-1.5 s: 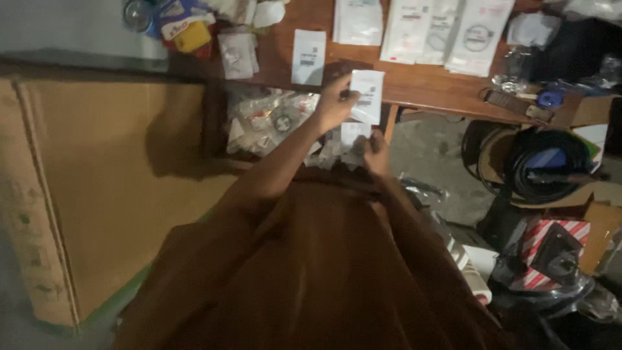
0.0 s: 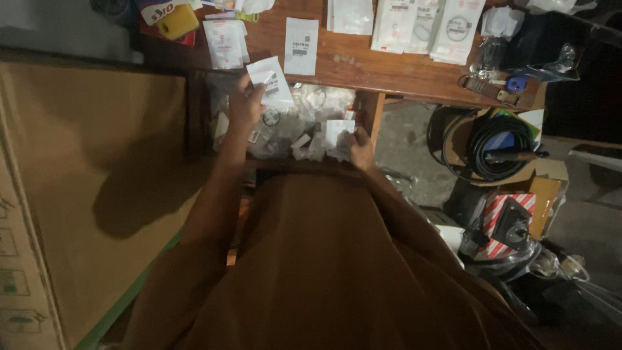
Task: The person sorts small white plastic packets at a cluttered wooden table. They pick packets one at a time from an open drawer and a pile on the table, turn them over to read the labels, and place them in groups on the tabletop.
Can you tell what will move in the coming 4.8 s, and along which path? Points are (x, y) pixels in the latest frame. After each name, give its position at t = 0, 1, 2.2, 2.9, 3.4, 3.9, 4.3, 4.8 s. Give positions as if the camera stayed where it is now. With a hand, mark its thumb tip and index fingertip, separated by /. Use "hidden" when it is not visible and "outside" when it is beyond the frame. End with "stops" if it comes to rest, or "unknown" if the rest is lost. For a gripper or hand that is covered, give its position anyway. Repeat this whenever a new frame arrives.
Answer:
white barcode packet: (270, 83) (274, 63) (300, 36) stops
white plastic packet: (339, 134) (340, 135) (345, 115) (296, 63) (262, 104) (284, 101) (320, 115) (327, 91)
white labelled packet: hidden hidden hidden hidden hidden (370, 129) (341, 149) (360, 101)
left hand: (263, 84)/(260, 74) (255, 55)/(261, 52) (313, 76)/(301, 51) (285, 89)/(283, 81) (269, 122)/(276, 111) (288, 120)/(297, 105) (325, 133)/(326, 126) (329, 118)/(334, 111)
right hand: (345, 129)/(344, 129) (346, 130)/(345, 129) (358, 111)/(357, 103) (379, 94)/(378, 94) (330, 137)/(337, 108) (372, 122)/(372, 117) (343, 142)/(348, 126) (371, 108)/(371, 107)

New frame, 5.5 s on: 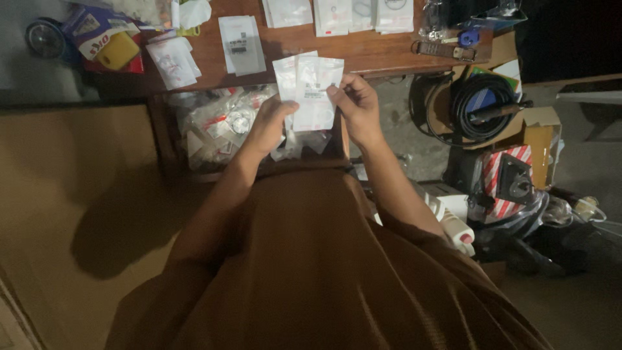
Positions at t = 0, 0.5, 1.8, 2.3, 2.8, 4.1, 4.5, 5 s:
white labelled packet: (317, 93) (311, 84) outside outside stops
left hand: (294, 104)/(305, 99) (303, 96)/(312, 92) (262, 133)/(271, 132) (272, 120)/(278, 117) (244, 152)/(250, 146) (259, 142)/(264, 136) (249, 125)/(243, 118) (257, 146)/(237, 124)
right hand: (332, 92)/(331, 84) (333, 82)/(327, 76) outside outside outside outside (317, 151)/(314, 145) (303, 165)/(303, 161)

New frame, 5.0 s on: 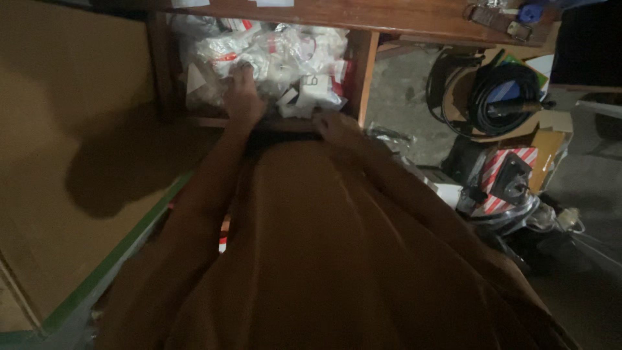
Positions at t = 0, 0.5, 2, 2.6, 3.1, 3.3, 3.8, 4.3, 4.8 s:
clear packet with red label: (319, 91) (315, 95) (324, 78) (311, 80) (342, 64) (315, 51) (295, 79) (316, 40) (329, 50)
left hand: (269, 93)/(250, 64) (253, 94)/(224, 62) (306, 71)/(306, 65) (291, 82)/(303, 71) (280, 66)/(284, 36) (302, 72)/(302, 48) (292, 68)/(287, 32) (216, 15)/outside (202, 15)/outside
right hand: (315, 123)/(315, 119) (308, 100)/(316, 89) (355, 71)/(343, 58) (334, 88)/(331, 67) (350, 100)/(361, 112) (336, 103)/(345, 96) (303, 70)/(305, 63) (330, 43)/(336, 37) (352, 32)/(346, 18)

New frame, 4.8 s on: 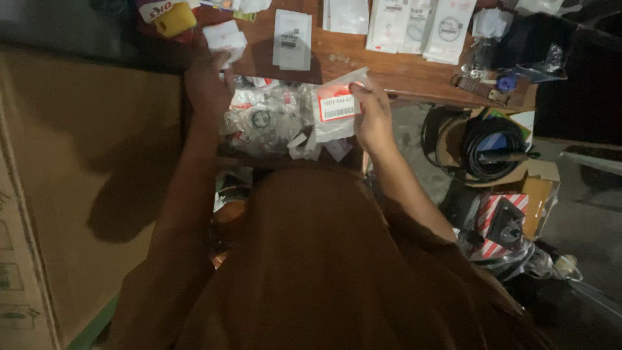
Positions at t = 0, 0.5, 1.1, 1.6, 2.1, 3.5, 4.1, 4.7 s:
clear packet with red label: (338, 106) (336, 107) (338, 106) (330, 116) (306, 76) (300, 80) (302, 81) (312, 92)
small white printed packets: (224, 41) (210, 41) (213, 40) (220, 38) (219, 42) (216, 47) (208, 52) (216, 43)
left hand: (229, 71)/(228, 54) (213, 43)/(204, 36) (189, 31)/(203, 29) (198, 31)/(213, 23) (207, 50)/(204, 33) (211, 63)/(208, 43) (201, 53)/(199, 40) (211, 43)/(208, 41)
right hand: (358, 92)/(353, 81) (363, 85)/(354, 88) (363, 83)/(357, 86) (348, 83)/(345, 78) (329, 57)/(330, 60) (320, 54)/(320, 56) (323, 56)/(322, 59) (331, 69)/(331, 70)

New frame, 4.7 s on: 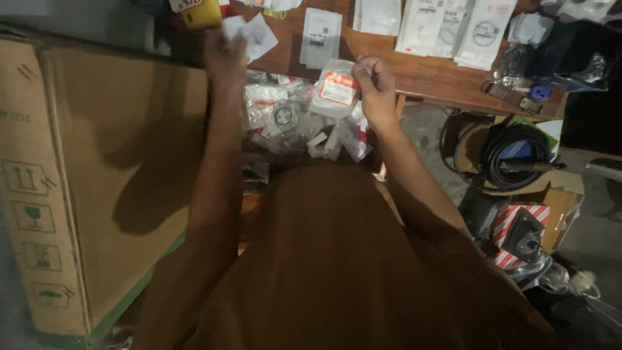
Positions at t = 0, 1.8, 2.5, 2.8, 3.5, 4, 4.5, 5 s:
clear packet with red label: (336, 88) (362, 107) (401, 121) (407, 121) (335, 108) (288, 50) (281, 40) (286, 51)
small white printed packets: (249, 36) hidden hidden hidden (253, 18) (249, 28) (245, 42) (245, 42)
right hand: (358, 66)/(357, 67) (386, 93)/(385, 96) (428, 114)/(426, 116) (434, 114)/(430, 119) (348, 92)/(347, 92) (301, 26)/(299, 27) (329, 31)/(329, 23) (334, 157)/(339, 146)

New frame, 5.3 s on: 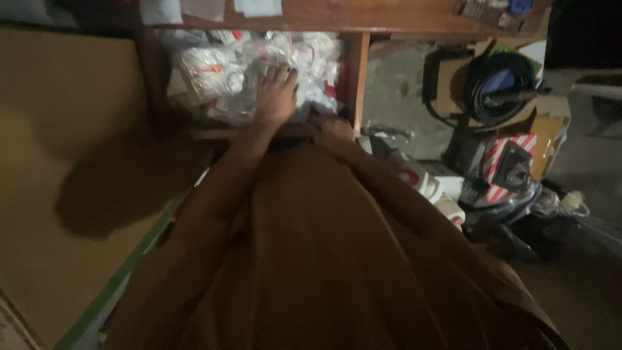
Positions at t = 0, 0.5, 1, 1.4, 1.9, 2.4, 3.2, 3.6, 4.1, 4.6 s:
crumpled white packet: (313, 100) (299, 94) (315, 88) (335, 85) (318, 61) (293, 103) (321, 72) (318, 60) (354, 115) (339, 109)
left hand: (297, 90)/(296, 71) (289, 94)/(284, 87) (283, 88)/(272, 75) (323, 82)/(325, 73) (296, 57)/(291, 50) (287, 85)/(285, 80) (312, 63)/(309, 58) (312, 61)/(311, 52) (246, 109)/(234, 91) (288, 80)/(286, 42)
right hand: (310, 129)/(313, 125) (306, 118)/(312, 114) (337, 93)/(342, 84) (357, 86)/(366, 70) (361, 75)/(373, 51) (295, 124)/(291, 106) (315, 89)/(313, 82) (318, 75)/(316, 70) (356, 125)/(351, 117) (339, 123)/(345, 107)

